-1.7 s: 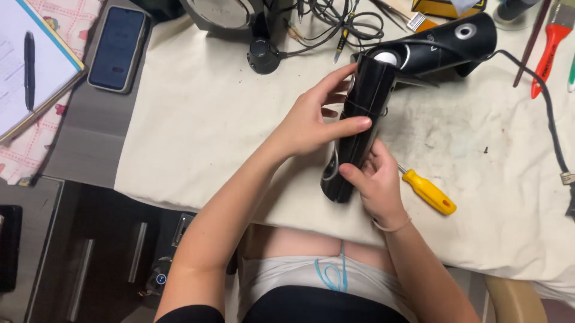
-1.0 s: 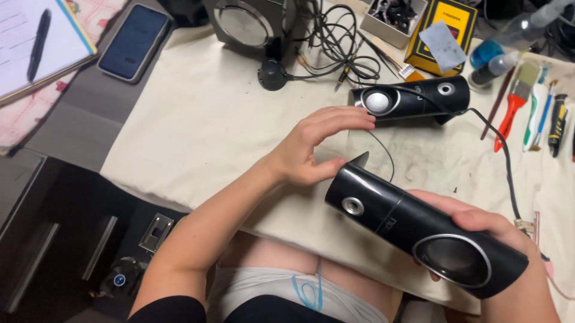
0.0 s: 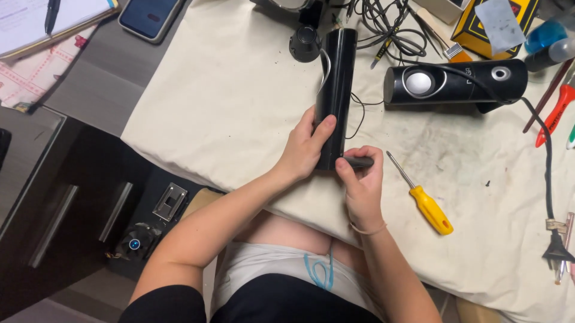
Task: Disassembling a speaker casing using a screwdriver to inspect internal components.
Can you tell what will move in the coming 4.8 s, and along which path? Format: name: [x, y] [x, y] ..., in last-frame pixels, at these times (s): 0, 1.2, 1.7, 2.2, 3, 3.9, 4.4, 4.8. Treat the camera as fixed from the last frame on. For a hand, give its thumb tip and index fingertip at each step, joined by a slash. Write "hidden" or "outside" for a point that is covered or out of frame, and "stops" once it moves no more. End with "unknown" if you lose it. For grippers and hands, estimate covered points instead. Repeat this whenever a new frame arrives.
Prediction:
black cylindrical speaker with stand: [336, 99] [348, 103] [352, 105] [354, 102] [352, 150] [345, 144] [361, 159] [351, 153]
left hand: [333, 113]/[329, 111] [346, 151]/[343, 129] [346, 149]/[344, 125] [349, 147]/[344, 116] [323, 138]/[347, 122] [336, 155]/[333, 119] [342, 188]/[315, 144] [333, 186]/[311, 148]
right hand: [340, 158]/[359, 152] [361, 157]/[378, 160] [359, 160]/[378, 164] [358, 160]/[386, 164] [358, 206]/[375, 176] [340, 187]/[352, 181] [355, 186]/[370, 187] [345, 194]/[345, 187]

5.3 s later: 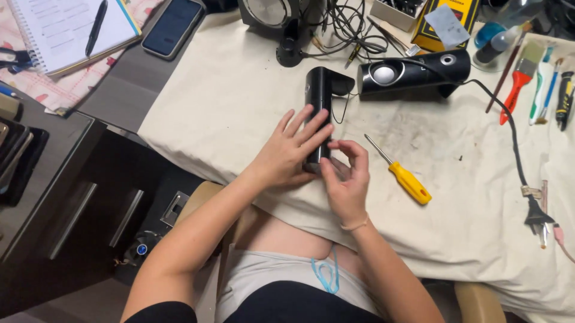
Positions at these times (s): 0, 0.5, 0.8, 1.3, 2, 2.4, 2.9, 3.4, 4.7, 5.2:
black cylindrical speaker with stand: [319, 115] [299, 113] [320, 97] [331, 95] [326, 95] [321, 113] [287, 89] [306, 84] [326, 81] [327, 93]
left hand: [308, 179]/[334, 127] [310, 117]/[295, 65] [308, 144]/[313, 89] [318, 131]/[323, 94] [304, 167]/[321, 80] [309, 122]/[317, 88] [294, 86]/[279, 64] [301, 131]/[292, 69] [310, 133]/[309, 71] [306, 145]/[319, 87]
right hand: [322, 160]/[341, 142] [290, 147]/[297, 106] [319, 103]/[327, 83] [330, 99]/[339, 83] [350, 79]/[334, 82] [343, 81]/[316, 99] [292, 132]/[295, 99] [297, 118]/[305, 101] [318, 109]/[326, 95] [345, 80]/[330, 93]

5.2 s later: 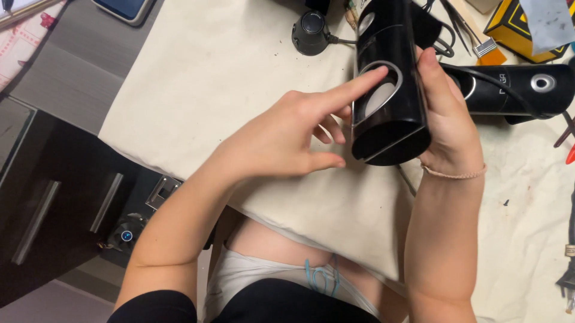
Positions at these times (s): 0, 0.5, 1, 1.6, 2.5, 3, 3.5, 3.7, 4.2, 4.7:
black cylindrical speaker with stand: [388, 76] [353, 107] [349, 99] [342, 111] [297, 104] [298, 111] [303, 116] [301, 119] [288, 111] [295, 112]
yellow-handled screwdriver: [408, 182] [408, 182] hidden hidden [429, 216] [427, 184] [434, 162] [424, 156] [393, 134] [439, 116]
left hand: [341, 166]/[379, 70] [356, 139]/[358, 65] [339, 147]/[347, 52] [348, 159]/[360, 63] [289, 59]/[293, 25] [319, 81]/[311, 24] [334, 94]/[322, 31] [339, 97]/[325, 34] [322, 79]/[310, 20] [331, 86]/[315, 25]
right hand: [427, 50]/[389, 65] [426, 81]/[394, 45] [343, 151]/[380, 50] [336, 158]/[373, 64] [411, 233]/[447, 208] [428, 213]/[463, 195] [436, 184]/[479, 164] [422, 182]/[461, 160] [406, 172]/[393, 165] [446, 130]/[459, 107]

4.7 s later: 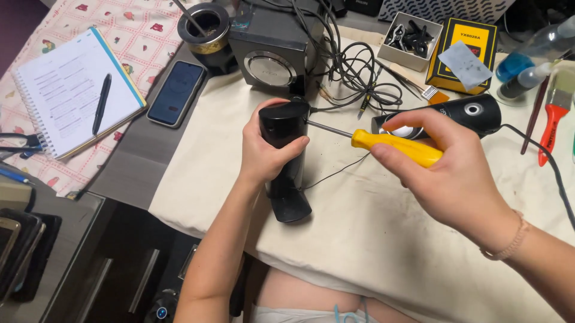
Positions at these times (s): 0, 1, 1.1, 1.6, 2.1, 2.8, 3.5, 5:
black cylindrical speaker with stand: [286, 160] [298, 160] [299, 162] [298, 162] [303, 163] [306, 164] [303, 164] [320, 148]
yellow-handled screwdriver: [376, 142] [370, 150] [361, 147] [366, 136] [374, 144] [388, 141] [376, 160] [437, 171]
left hand: [306, 138]/[288, 104] [310, 141]/[288, 105] [311, 140]/[293, 105] [314, 138]/[293, 107] [321, 140]/[300, 106] [325, 142]/[301, 107] [322, 142]/[299, 108] [300, 134]/[284, 98]
right hand: [378, 148]/[385, 133] [396, 185]/[409, 148] [385, 160]/[393, 148] [390, 124]/[425, 176] [398, 170]/[416, 140] [417, 166]/[442, 138] [391, 205]/[431, 171] [475, 185]/[450, 167]

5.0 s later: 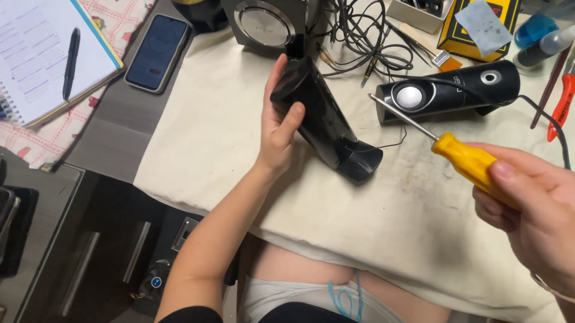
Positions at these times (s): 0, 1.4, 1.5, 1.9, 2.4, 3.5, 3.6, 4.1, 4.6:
black cylindrical speaker with stand: [322, 121] [364, 106] [363, 101] [360, 100] stops
yellow-handled screwdriver: [451, 149] [386, 189] [383, 183] [364, 173] [358, 171] [362, 180] [364, 181] [367, 176] [372, 176]
left hand: [299, 105]/[281, 61] [337, 152]/[319, 122] [336, 145]/[316, 116] [330, 144]/[321, 108] [327, 141]/[324, 106] [328, 141]/[329, 107] stops
right hand: [495, 165]/[466, 145] [394, 210]/[412, 192] [390, 208]/[410, 190] [372, 195]/[380, 181] [365, 191]/[368, 169] [370, 188]/[366, 184] [376, 178]/[359, 191] [371, 191]/[382, 180] [389, 167]/[380, 188]

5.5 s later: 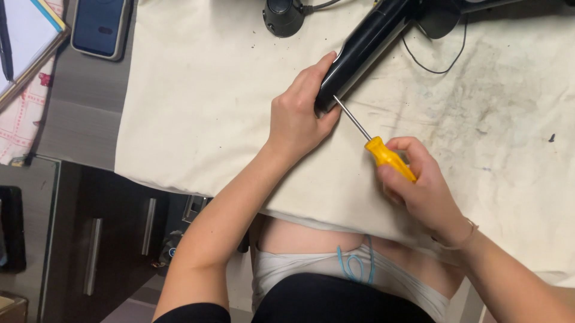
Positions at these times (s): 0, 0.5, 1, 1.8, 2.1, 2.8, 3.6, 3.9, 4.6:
black cylindrical speaker with stand: [364, 47] [364, 48] [365, 48] [399, 42] [394, 50] [366, 72] [354, 70] [354, 72] [351, 79]
yellow-handled screwdriver: [378, 149] [390, 143] [394, 141] [441, 154] [466, 155] [451, 173] [389, 142] [382, 146] [340, 154]
left hand: [328, 106]/[332, 56] [339, 106]/[333, 58] [342, 105]/[332, 59] [341, 85]/[354, 83] [323, 98]/[355, 90] [315, 137]/[326, 71] [304, 129]/[314, 73] [304, 134]/[315, 75] [305, 143]/[319, 81]
right hand: [381, 168]/[384, 153] [420, 145]/[401, 141] [405, 162]/[423, 149] [464, 162]/[431, 176] [486, 167]/[450, 175] [476, 186]/[540, 179] [410, 154]/[444, 153] [402, 156]/[439, 160] [346, 175]/[377, 178]

